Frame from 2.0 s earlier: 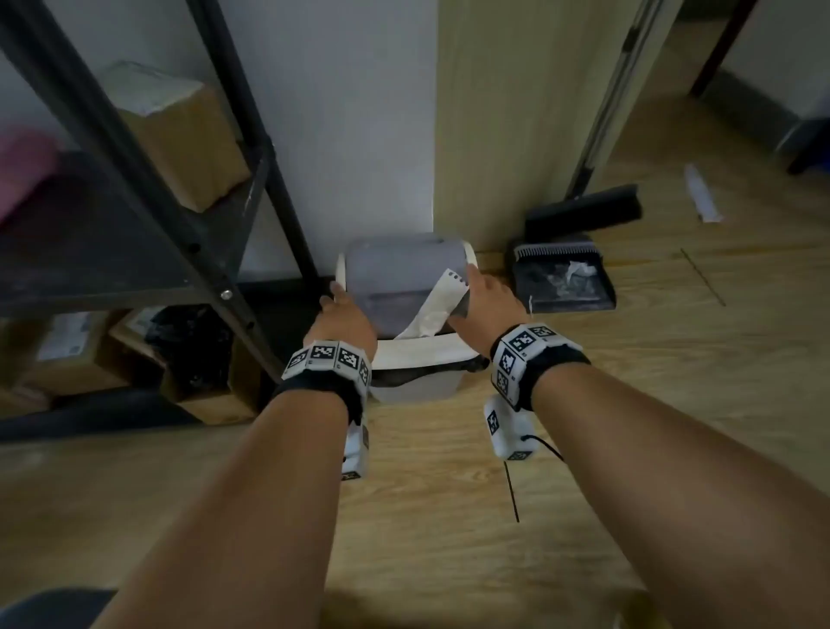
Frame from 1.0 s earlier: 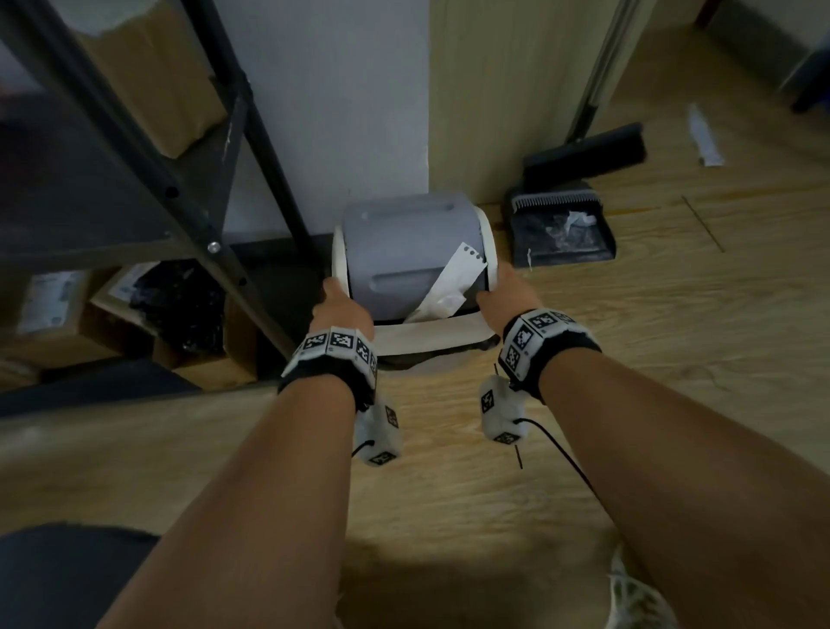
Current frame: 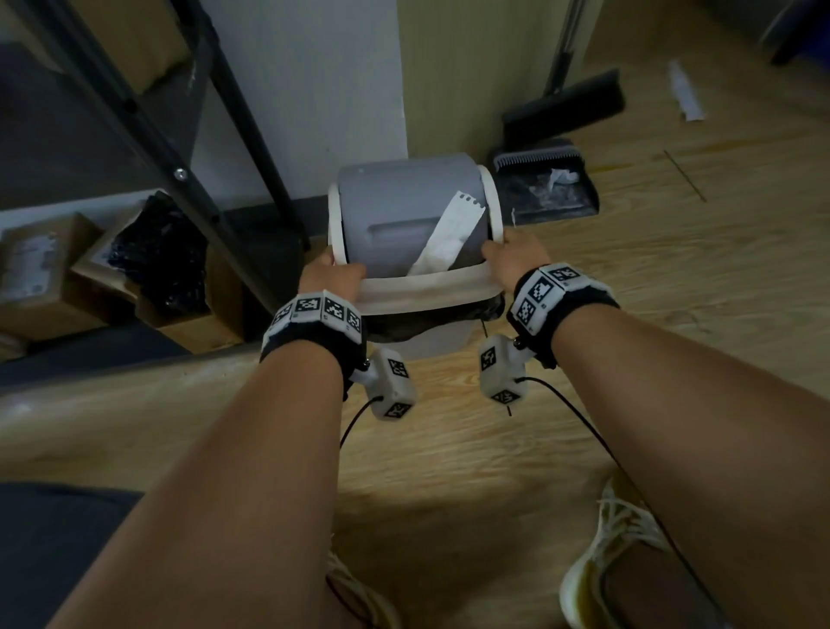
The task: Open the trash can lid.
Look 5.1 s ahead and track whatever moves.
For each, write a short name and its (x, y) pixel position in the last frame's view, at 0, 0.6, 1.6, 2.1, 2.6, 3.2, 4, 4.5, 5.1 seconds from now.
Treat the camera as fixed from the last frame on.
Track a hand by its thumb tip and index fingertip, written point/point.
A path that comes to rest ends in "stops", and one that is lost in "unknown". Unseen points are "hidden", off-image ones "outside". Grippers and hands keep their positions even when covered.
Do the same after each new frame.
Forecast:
gray and white trash can lid: (414, 230) (409, 157) (425, 124) (418, 119) (410, 115) (419, 109) (512, 148) (618, 195) (601, 278)
long white paper strip: (449, 235) (449, 235) (449, 235) (446, 229) (413, 234) (366, 215) (365, 259) stops
left hand: (360, 270)/(359, 256) (341, 197)/(317, 174) unknown
right hand: (488, 247)/(487, 251) (486, 185)/(488, 166) (527, 144)/(520, 157) unknown

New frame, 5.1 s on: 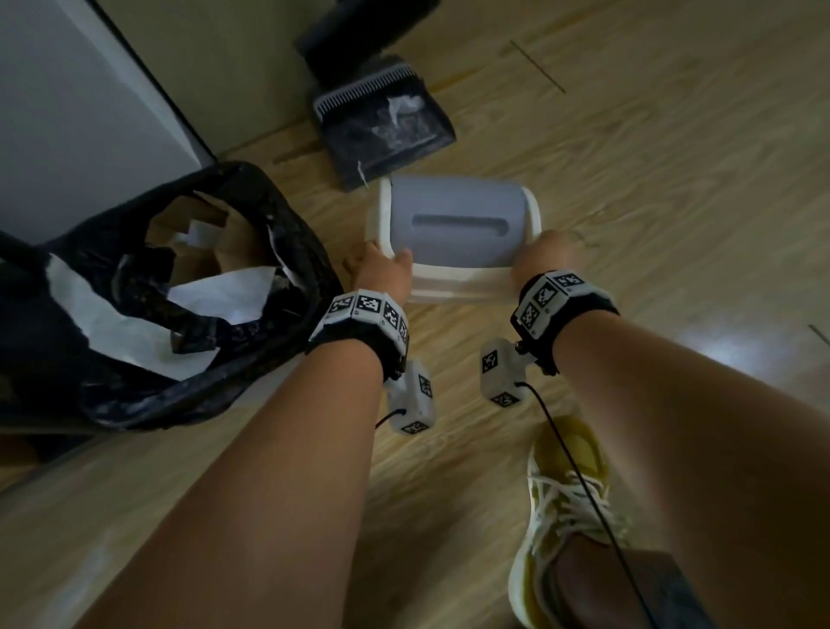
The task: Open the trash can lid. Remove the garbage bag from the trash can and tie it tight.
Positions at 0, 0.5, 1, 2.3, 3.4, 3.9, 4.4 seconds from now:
gray and white trash can lid: (456, 235) (454, 271) (452, 286) (441, 290) stops
black garbage bag: (175, 296) (175, 296) (175, 296) (173, 311) (208, 313) (201, 308) (164, 327)
left hand: (403, 250)/(380, 252) (418, 290)/(395, 284) (405, 270)/(379, 227) (106, 404)/(39, 369) (144, 444)/(166, 447) unknown
right hand: (538, 255)/(534, 260) (511, 282)/(524, 277) (506, 252)/(518, 226) (272, 305)/(299, 240) (349, 329)/(355, 326) (328, 339)/(323, 345) (319, 320)/(313, 335)

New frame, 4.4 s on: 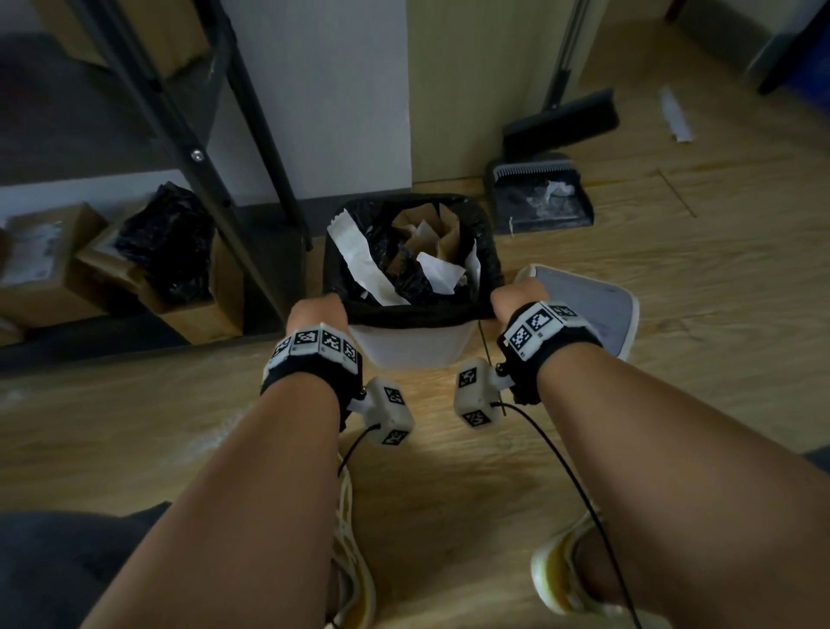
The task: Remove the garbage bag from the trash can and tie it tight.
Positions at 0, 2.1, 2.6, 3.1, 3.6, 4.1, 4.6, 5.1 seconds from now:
black garbage bag: (411, 259) (415, 274) (414, 255) (400, 267) (385, 277) (389, 267) (407, 264) (415, 260)
left hand: (329, 312)/(327, 313) (331, 217)/(326, 228) (335, 201)/(344, 212) (306, 234)/(299, 230) (316, 247)/(306, 261) (302, 225)/(296, 232) (308, 169)/(297, 166) (310, 143)/(301, 155)
right hand: (503, 291)/(509, 292) (495, 200)/(488, 207) (498, 155)/(485, 167) (450, 192)/(463, 196) (419, 216)/(439, 207) (441, 181)/(433, 179) (491, 202)/(493, 193) (504, 168)/(501, 181)

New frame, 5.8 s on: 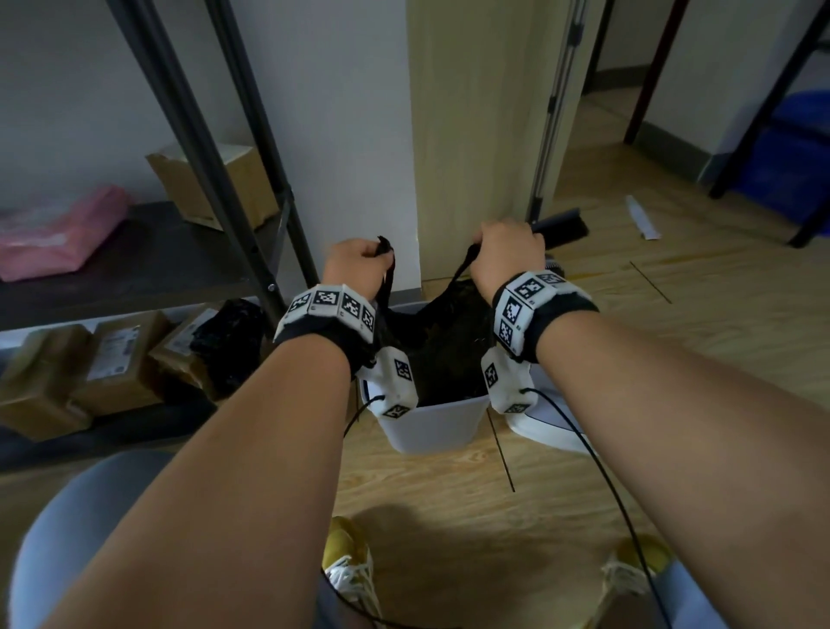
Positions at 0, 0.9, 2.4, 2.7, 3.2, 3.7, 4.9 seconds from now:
black garbage bag: (438, 345) (452, 331) (446, 340) (438, 342) (435, 339) (434, 338) (431, 354)
left hand: (391, 249)/(388, 248) (458, 282)/(456, 260) (436, 277)/(435, 274) (426, 295)/(434, 280) (417, 289)/(435, 284) (428, 280)/(428, 273) (392, 337)/(394, 325)
right hand: (491, 248)/(483, 244) (451, 232)/(446, 233) (453, 288)/(445, 292) (454, 278)/(437, 270) (437, 281)/(427, 279) (437, 290)/(425, 289) (474, 316)/(464, 305)

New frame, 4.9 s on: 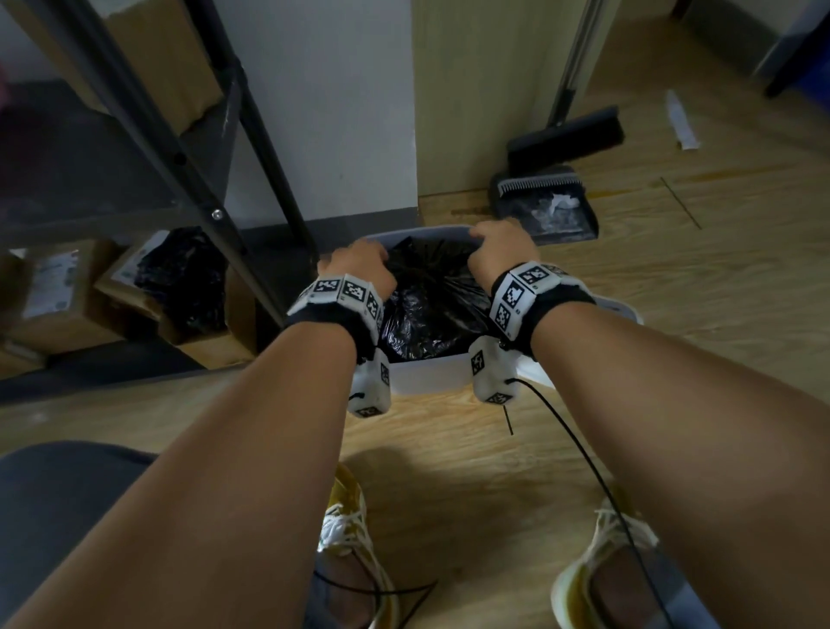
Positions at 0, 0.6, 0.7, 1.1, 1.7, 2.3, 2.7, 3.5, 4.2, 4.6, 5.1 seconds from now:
black garbage bag: (432, 298) (423, 298) (422, 299) (420, 301) (424, 300) (428, 299) (428, 296) (452, 292) (459, 298) (459, 296) (453, 295)
left hand: (383, 277)/(386, 260) (383, 265)/(374, 271) (384, 268)/(372, 275) (355, 276)/(353, 281) (352, 289)/(348, 297) (404, 230)/(405, 229) (425, 232)/(433, 225) (420, 267)/(416, 273) (454, 265)/(441, 283) (449, 259)/(451, 283) (435, 260)/(436, 284)
right hand: (488, 253)/(474, 237) (464, 256)/(472, 252) (469, 258)/(474, 255) (480, 270)/(484, 273) (486, 270)/(490, 270) (430, 251)/(427, 231) (420, 237)/(411, 231) (445, 224)/(434, 223) (468, 217)/(461, 215) (467, 249)/(445, 238) (493, 241)/(493, 249)

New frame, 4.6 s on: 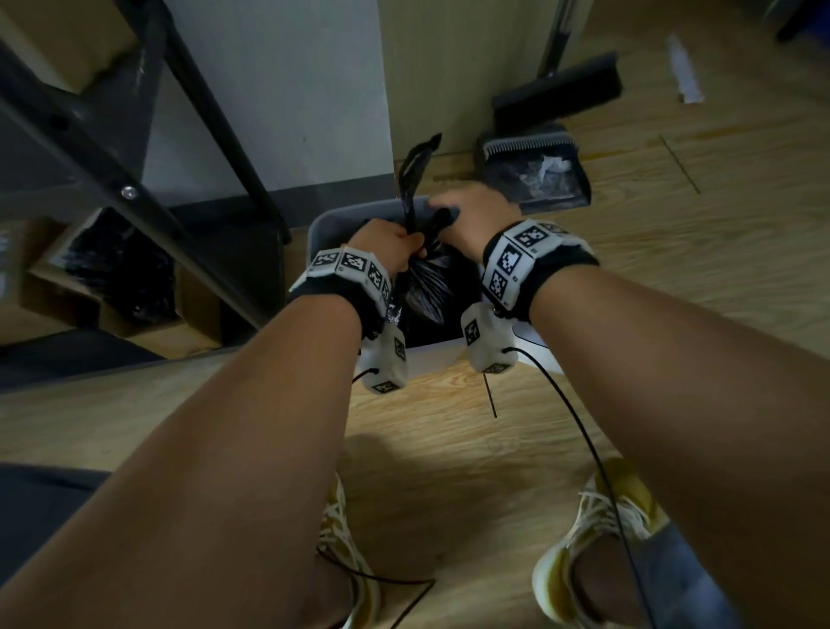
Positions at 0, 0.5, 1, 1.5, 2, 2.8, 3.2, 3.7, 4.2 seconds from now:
black garbage bag: (433, 279) (428, 277) (425, 275) (409, 280) (408, 284) (388, 282) (387, 285) (378, 285) (374, 288)
left hand: (421, 236)/(425, 264) (406, 238)/(408, 265) (406, 261)/(410, 253) (388, 249)/(393, 232) (381, 236)/(375, 234) (372, 246)/(362, 248) (354, 252)/(332, 260) (315, 265)/(315, 262) (316, 279)/(329, 271)
right hand: (441, 226)/(417, 212) (472, 215)/(472, 224) (440, 269)/(451, 257) (410, 251)/(393, 247) (405, 241)/(396, 244) (410, 235)/(414, 247) (419, 239)/(421, 248) (411, 278)/(405, 255) (408, 266)/(409, 259)

